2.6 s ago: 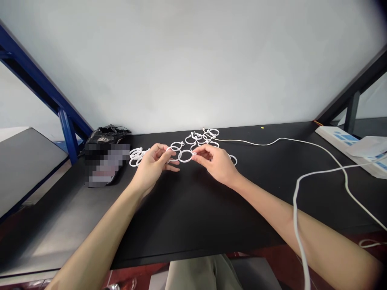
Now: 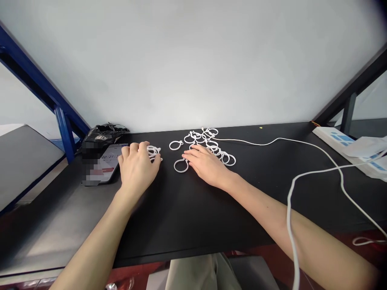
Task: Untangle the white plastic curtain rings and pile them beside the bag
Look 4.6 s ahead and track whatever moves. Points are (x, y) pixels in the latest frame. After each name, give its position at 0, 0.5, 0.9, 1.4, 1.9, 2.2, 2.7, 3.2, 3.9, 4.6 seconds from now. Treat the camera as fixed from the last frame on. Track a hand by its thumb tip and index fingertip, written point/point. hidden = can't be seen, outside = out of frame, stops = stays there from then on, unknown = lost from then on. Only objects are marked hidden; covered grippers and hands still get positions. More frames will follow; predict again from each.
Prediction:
white plastic curtain ring: (181, 166) (180, 164) (181, 165) (171, 158) hidden hidden hidden hidden hidden hidden
white plastic curtain ring: hidden hidden hidden hidden (211, 166) (200, 163) (185, 159) (184, 164) (177, 158) hidden
left hand: (161, 153)/(154, 144) (187, 169)/(187, 157) (188, 169)/(187, 159) (177, 160)/(175, 150) (161, 151)/(156, 142) (181, 163)/(179, 153) (189, 169)/(188, 158) (188, 170)/(187, 146) (182, 163)/(180, 149) (172, 157)/(170, 150)
right hand: (192, 162)/(181, 159) (188, 162)/(185, 161) (189, 160)/(185, 162) (195, 153)/(192, 152) (204, 157)/(210, 161) (198, 165)/(195, 165) (188, 162)/(183, 154) (189, 159)/(186, 159) (195, 152)/(192, 145) (204, 155)/(203, 157)

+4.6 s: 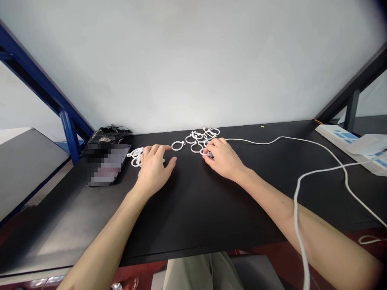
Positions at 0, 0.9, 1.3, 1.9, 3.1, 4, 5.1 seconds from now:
white plastic curtain ring: (209, 153) (185, 160) (183, 159) (182, 158) (163, 153) (163, 153) hidden
white plastic curtain ring: hidden hidden hidden hidden (194, 164) (183, 159) hidden
left hand: (174, 157)/(172, 150) (192, 167)/(185, 155) (190, 167)/(185, 151) (188, 166)/(185, 151) (199, 174)/(196, 159) (185, 166)/(188, 150) (175, 159)/(176, 154)
right hand: (205, 155)/(205, 157) (193, 160)/(189, 151) (192, 158)/(191, 157) (194, 158)/(192, 155) (194, 155)/(194, 155) (194, 159)/(192, 158) (225, 154)/(222, 156)

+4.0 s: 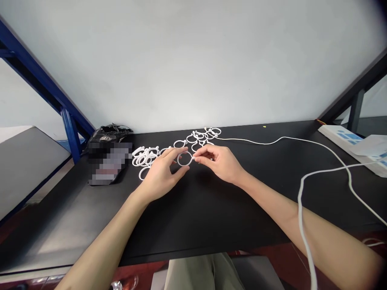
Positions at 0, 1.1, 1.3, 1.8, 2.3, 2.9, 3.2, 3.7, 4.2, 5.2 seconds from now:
white plastic curtain ring: hidden (228, 160) (227, 145) (190, 165) (185, 161) hidden hidden hidden hidden hidden
white plastic curtain ring: hidden (216, 156) (216, 156) (216, 156) (216, 156) (216, 156) (214, 155) (193, 160) (187, 162) hidden
left hand: (187, 166)/(189, 150) (177, 159)/(177, 154) (180, 159)/(180, 156) (194, 171)/(194, 159) (186, 168)/(188, 151) (168, 153)/(161, 144) (168, 154)/(164, 145) (195, 171)/(195, 157) (190, 169)/(191, 156) (162, 153)/(155, 142)
right hand: (195, 158)/(194, 158) (227, 154)/(224, 155) (222, 143)/(220, 142) (193, 159)/(189, 156) (196, 161)/(195, 161) (216, 144)/(217, 152) (210, 155)/(215, 152) (194, 165)/(190, 153) (196, 159)/(191, 157) (213, 158)/(207, 157)

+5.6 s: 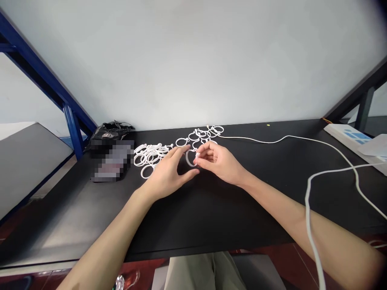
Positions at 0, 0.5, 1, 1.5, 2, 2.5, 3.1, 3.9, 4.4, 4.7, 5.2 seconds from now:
white plastic curtain ring: (192, 158) (187, 161) (188, 160) (179, 154) hidden hidden hidden hidden hidden hidden hidden
white plastic curtain ring: hidden hidden hidden hidden (209, 145) (188, 154) (188, 160) (187, 157) (174, 157) hidden hidden
white plastic curtain ring: (200, 145) (200, 145) (200, 145) (200, 145) (200, 145) (200, 145) (200, 145) (200, 145) (198, 147) (190, 150) (189, 153)
left hand: (196, 170)/(192, 147) (191, 169)/(190, 147) (193, 168)/(191, 148) (184, 159)/(181, 147) (171, 154)/(167, 142) (193, 154)/(196, 151) (195, 168)/(194, 153) (191, 163)/(190, 150) (179, 152)/(176, 143) (182, 147)/(190, 150) (178, 144)/(192, 150)
right hand: (196, 161)/(197, 155) (198, 160)/(190, 155) (198, 159)/(195, 160) (204, 150)/(200, 146) (213, 149)/(212, 150) (193, 162)/(191, 162) (197, 158)/(191, 152) (199, 153)/(195, 148) (201, 153)/(199, 155) (196, 158)/(190, 159) (194, 162)/(188, 166)

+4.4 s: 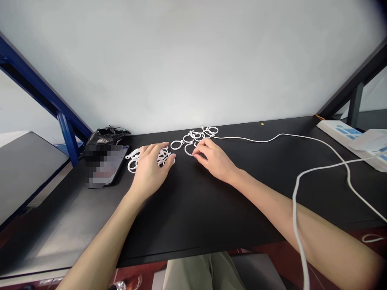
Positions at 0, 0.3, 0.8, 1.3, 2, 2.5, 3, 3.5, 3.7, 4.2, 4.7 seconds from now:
white plastic curtain ring: (190, 149) (180, 153) (178, 157) (181, 162) (178, 161) hidden hidden hidden hidden hidden hidden
white plastic curtain ring: (176, 145) (176, 145) (176, 145) (176, 145) (176, 145) (179, 144) (182, 162) stops
white plastic curtain ring: hidden (189, 138) (189, 138) (189, 138) (189, 138) (186, 149) (182, 160) (183, 162) (184, 164) (184, 165) (185, 162)
left hand: (173, 155)/(170, 145) (175, 150)/(184, 152) (170, 147)/(185, 153) (188, 166)/(186, 154) (184, 164)/(182, 152) (174, 158)/(170, 148) (178, 150)/(188, 165) (188, 167)/(186, 157) stops
right hand: (196, 155)/(193, 157) (189, 160)/(183, 162) (187, 164)/(181, 169) (190, 160)/(182, 157) (191, 159)/(186, 151) (185, 145)/(183, 145) (196, 163)/(188, 165) (194, 161)/(189, 151) (196, 161)/(187, 156) (193, 162)/(185, 163) (194, 160)/(187, 154)

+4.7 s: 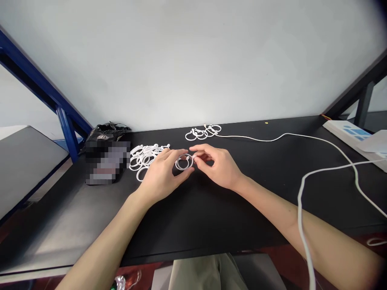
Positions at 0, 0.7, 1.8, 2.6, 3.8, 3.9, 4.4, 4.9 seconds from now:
white plastic curtain ring: (201, 135) (199, 136) (202, 144) (203, 149) (203, 143) (202, 139) (200, 146) (193, 151)
white plastic curtain ring: (190, 136) (190, 136) (190, 147) stops
left hand: (190, 167)/(188, 153) (178, 158)/(176, 148) (202, 164)/(197, 164) (201, 156)/(198, 164) (200, 152)/(202, 158) (201, 149)/(206, 156) (204, 150)/(200, 143) (196, 158)/(194, 144)
right hand: (196, 159)/(189, 152) (197, 139)/(198, 140) (207, 140)/(206, 144) (206, 145)/(204, 148) (210, 140)/(210, 143) (206, 145)/(209, 146) (201, 157)/(202, 160) (206, 152)/(197, 147)

